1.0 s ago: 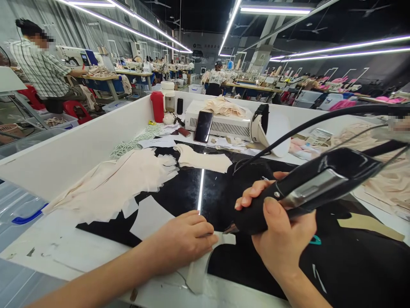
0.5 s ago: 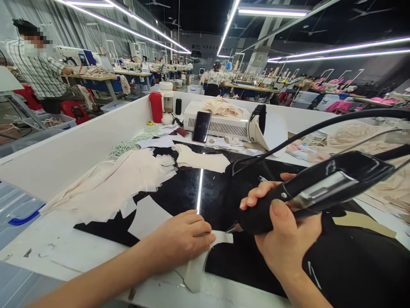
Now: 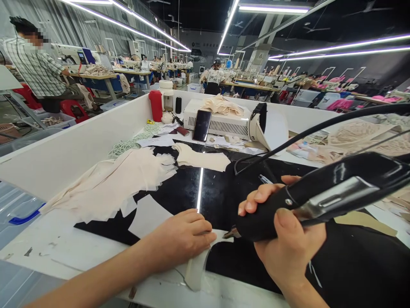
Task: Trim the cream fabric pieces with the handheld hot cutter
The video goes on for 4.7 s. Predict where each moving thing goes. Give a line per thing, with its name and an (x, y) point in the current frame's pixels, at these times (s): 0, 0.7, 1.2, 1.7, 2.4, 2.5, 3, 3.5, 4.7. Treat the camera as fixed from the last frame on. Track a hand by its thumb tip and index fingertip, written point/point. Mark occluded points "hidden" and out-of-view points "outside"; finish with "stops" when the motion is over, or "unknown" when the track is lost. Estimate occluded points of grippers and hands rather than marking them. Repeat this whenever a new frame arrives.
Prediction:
black handheld hot cutter: (320, 195) (325, 199) (333, 212) (347, 231) (338, 245) (336, 244) (309, 204) (303, 198) (293, 204)
cream fabric piece: (187, 237) (186, 237) (188, 233) (182, 226) (184, 230) stops
left hand: (210, 239)/(215, 240) (210, 238)/(214, 241) (193, 236)/(208, 231) (190, 237)/(205, 235) (218, 285)/(217, 243) (217, 287)/(216, 244) (216, 288)/(218, 245) (217, 287)/(217, 248) (211, 281)/(208, 248)
right hand: (271, 199)/(282, 181) (275, 204)/(287, 184) (275, 211)/(292, 194) (281, 226)/(303, 207) (280, 235)/(301, 215) (279, 232)/(300, 213) (259, 204)/(278, 188) (256, 199)/(273, 184) (246, 207)/(264, 191)

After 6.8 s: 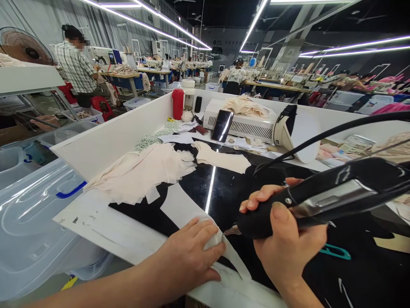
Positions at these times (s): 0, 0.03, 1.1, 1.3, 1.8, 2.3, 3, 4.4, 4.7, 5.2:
black handheld hot cutter: (319, 197) (319, 196) (364, 232) (359, 233) (358, 235) (352, 234) (322, 219) (309, 223) (312, 222) (309, 225)
cream fabric piece: (201, 223) (201, 224) (205, 225) (204, 225) (197, 228) (196, 223) (197, 227) (199, 244) (204, 239) (209, 242)
left hand: (222, 282)/(225, 247) (223, 281)/(225, 247) (200, 236)/(207, 234) (199, 238)/(205, 236) (233, 266)/(231, 272) (223, 254)/(228, 254) (220, 257)/(226, 252) (236, 300)/(235, 266) (227, 272)/(222, 250) (218, 268)/(221, 249)
right hand: (268, 195)/(287, 184) (267, 195)/(287, 183) (310, 228)/(320, 203) (305, 231)/(312, 204) (302, 232)/(312, 207) (306, 232)/(313, 206) (293, 212)/(308, 193) (280, 215)/(300, 196) (281, 216)/(299, 197) (283, 220)/(300, 199)

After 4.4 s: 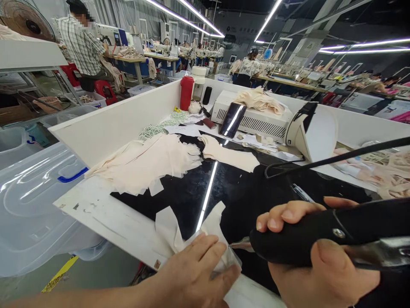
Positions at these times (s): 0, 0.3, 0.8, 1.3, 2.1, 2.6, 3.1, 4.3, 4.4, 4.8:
black handheld hot cutter: (341, 236) (345, 236) (343, 239) (331, 224) (319, 215) (331, 223) (323, 223) (308, 202) (307, 200) (318, 186)
cream fabric piece: (200, 240) (205, 235) (210, 238) (211, 237) (216, 255) (204, 259) (205, 257) (208, 260) (208, 259) (203, 254)
left hand: (235, 297)/(237, 265) (228, 269)/(224, 247) (218, 265)/(223, 246) (218, 264)/(222, 246) (228, 291)/(227, 251) (219, 236)/(215, 231) (211, 245)/(215, 236) (213, 248)/(219, 237) (212, 248)/(218, 237) (209, 244)/(215, 234)
right hand: (307, 224)/(327, 204) (308, 225)/(326, 205) (313, 231)/(327, 208) (300, 215)/(324, 198) (282, 204)/(307, 189) (289, 210)/(313, 196) (286, 210)/(311, 195) (272, 189)/(299, 178) (270, 188)/(297, 177) (267, 182)/(293, 174)

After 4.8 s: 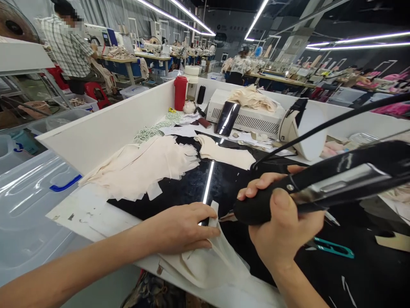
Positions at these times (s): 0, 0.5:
black handheld hot cutter: (317, 184) (392, 180)
left hand: (211, 246)/(217, 235) (224, 236)/(218, 236)
right hand: (267, 182)/(292, 173) (327, 190)/(332, 180)

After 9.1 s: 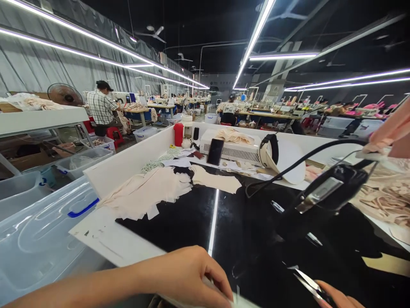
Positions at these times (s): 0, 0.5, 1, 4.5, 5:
cream fabric piece: (240, 301) (233, 257) (208, 219) (197, 238) (195, 245)
left hand: outside (234, 279)/(226, 264) (195, 202)/(193, 201) (208, 213)/(196, 215) (208, 226)/(200, 227)

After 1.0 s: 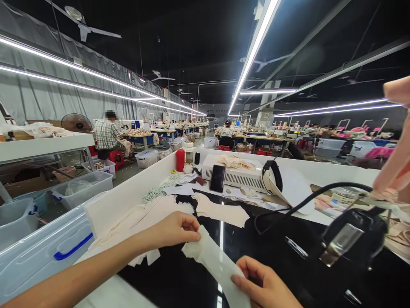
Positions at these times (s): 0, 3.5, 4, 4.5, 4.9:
cream fabric piece: (218, 264) (206, 293) (204, 305) (204, 285) (210, 284)
left hand: (201, 241)/(199, 238) (218, 257)/(203, 259) (219, 276)/(208, 275) (204, 273)/(202, 261) (189, 289)/(176, 285)

